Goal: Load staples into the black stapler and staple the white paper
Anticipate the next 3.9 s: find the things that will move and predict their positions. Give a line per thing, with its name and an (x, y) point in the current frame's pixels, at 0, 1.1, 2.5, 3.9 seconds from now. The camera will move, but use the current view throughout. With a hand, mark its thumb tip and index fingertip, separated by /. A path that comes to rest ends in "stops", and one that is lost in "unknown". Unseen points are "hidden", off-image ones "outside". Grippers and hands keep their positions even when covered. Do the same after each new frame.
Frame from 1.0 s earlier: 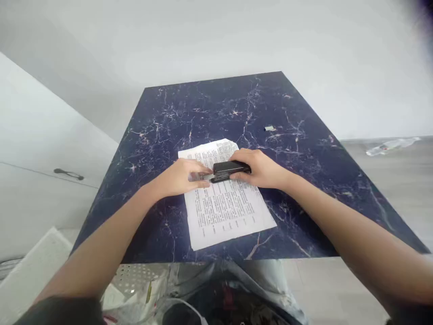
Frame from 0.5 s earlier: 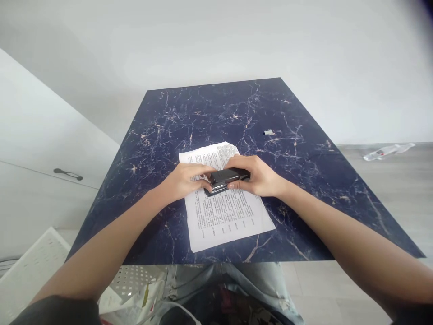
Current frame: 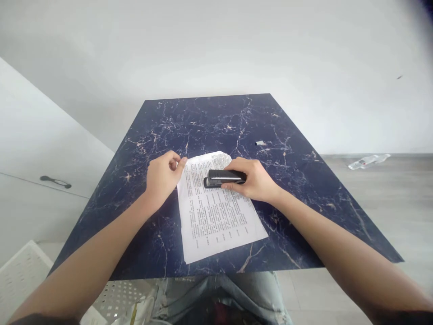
black stapler: (225, 179) (251, 150) (245, 156) (243, 163)
white printed paper: (218, 206) (224, 208) (196, 226) (176, 208)
left hand: (188, 161)/(183, 164) (187, 165)/(190, 157) (200, 178)/(208, 176) (199, 193)/(208, 177)
right hand: (223, 184)/(226, 179) (248, 155)/(253, 153) (243, 161)/(248, 159) (246, 166)/(238, 160)

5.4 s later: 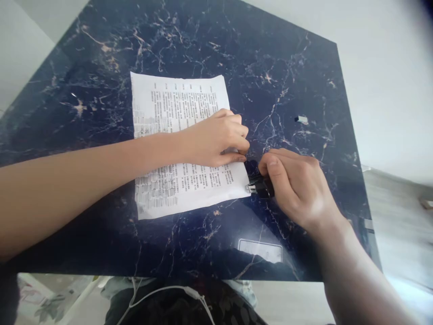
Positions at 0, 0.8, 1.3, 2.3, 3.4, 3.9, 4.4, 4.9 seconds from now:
black stapler: (264, 182) (263, 185) (260, 185) (259, 187) (264, 177) (269, 171) (286, 175) (286, 175)
white printed paper: (186, 144) (184, 145) (182, 144) (183, 143) (184, 142) (188, 149) (210, 136) (204, 133)
left hand: (246, 159)/(237, 161) (240, 167)/(237, 182) (233, 191)/(239, 188) (233, 185)/(236, 190) (235, 189)/(229, 184) (231, 200)/(243, 181) (241, 185)/(246, 178) (250, 176)/(250, 158)
right hand: (271, 158)/(268, 181) (270, 161)/(267, 185) (265, 170)/(267, 188) (264, 172)/(268, 190) (278, 163)/(283, 183) (278, 144)/(284, 174) (336, 120)/(327, 120) (303, 126)/(289, 122)

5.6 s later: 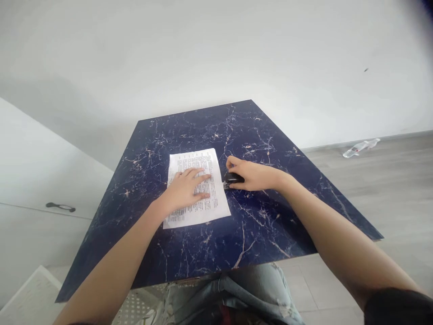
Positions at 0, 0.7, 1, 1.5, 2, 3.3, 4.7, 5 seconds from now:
black stapler: (234, 180) (221, 185) (229, 195) (229, 194) (230, 195) (197, 209) (217, 187) (217, 188)
white printed paper: (196, 187) (227, 206) (228, 209) (213, 204) stops
small silver staple strip: hidden hidden hidden hidden (240, 151) (163, 161) stops
left hand: (210, 194)/(211, 176) (247, 228)/(248, 227) (247, 231)/(245, 227) (246, 236)/(252, 228) (179, 162)/(172, 179) (131, 155)/(122, 167) (153, 158)/(142, 169) (153, 158)/(143, 168)
right hand: (228, 188)/(235, 185) (218, 189)/(229, 192) (217, 186)/(227, 187) (242, 155)/(235, 149) (233, 200)/(213, 182) (167, 160)/(160, 161) (217, 199)/(205, 188) (217, 199)/(205, 187)

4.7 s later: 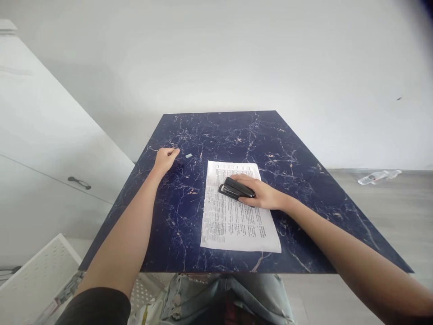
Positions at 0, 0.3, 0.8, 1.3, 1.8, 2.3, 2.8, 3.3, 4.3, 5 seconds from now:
black stapler: (236, 190) (236, 190) (236, 189) (237, 185) (238, 182) (238, 182) (247, 171) (240, 168) (244, 189) (245, 188)
small silver staple strip: hidden hidden hidden hidden hidden hidden hidden hidden (245, 179) (285, 150)
left hand: (180, 151)/(168, 158) (180, 150)/(169, 158) (184, 154)/(181, 157) (222, 181)/(226, 176) (221, 181)/(225, 175) (210, 164)/(219, 167) (211, 153)/(219, 157) (224, 164)/(228, 164) (242, 184)/(242, 178) (195, 157)/(193, 156)
right hand: (240, 200)/(229, 187) (240, 200)/(229, 186) (241, 200)/(229, 188) (239, 189)/(234, 182) (256, 181)/(249, 177) (255, 179)/(249, 175) (250, 176)/(243, 169) (252, 175)/(239, 174) (245, 181)/(243, 180) (282, 151)/(284, 151)

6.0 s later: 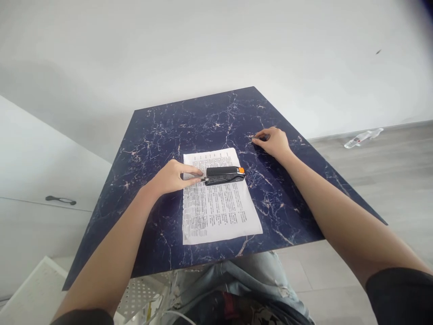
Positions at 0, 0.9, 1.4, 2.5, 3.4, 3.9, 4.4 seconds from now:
black stapler: (224, 175) (224, 175) (224, 175) (226, 175) (231, 154) (252, 165) (247, 185)
white printed paper: (218, 195) (218, 195) (218, 195) (218, 195) (214, 188) (193, 176) (189, 180)
left hand: (200, 181)/(205, 175) (202, 182)/(207, 178) (202, 183)/(206, 179) (195, 179)/(204, 173) (198, 166)/(197, 154) (215, 178)/(227, 172) (212, 173)/(222, 167)
right hand: (253, 140)/(255, 138) (253, 141)/(255, 139) (253, 141)/(255, 139) (228, 175)/(228, 168) (230, 161)/(234, 156) (247, 171)/(253, 168) (244, 190)/(236, 190)

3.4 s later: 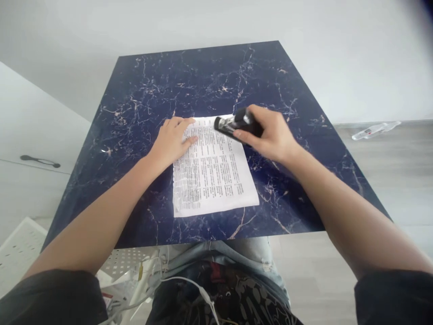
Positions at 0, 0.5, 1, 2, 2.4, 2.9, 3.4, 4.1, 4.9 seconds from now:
black stapler: (238, 125) (259, 143) (250, 165) (238, 170) (236, 171) (240, 168) (236, 169) (250, 161) (252, 157)
white printed paper: (211, 165) (188, 149) (182, 153) stops
left hand: (195, 138)/(194, 123) (214, 154)/(229, 148) (211, 147)/(223, 142) (222, 168)/(224, 169) (221, 167)/(226, 168) (221, 169)/(226, 167) (222, 168)/(224, 169) (217, 170)/(223, 178) (216, 170)/(228, 172)
right hand: (236, 134)/(241, 128) (254, 149)/(262, 146) (247, 171)/(238, 170) (230, 156)/(236, 170) (229, 159)/(238, 170) (233, 153)/(241, 168) (230, 159)/(239, 170) (246, 139)/(254, 157) (253, 163)/(258, 160)

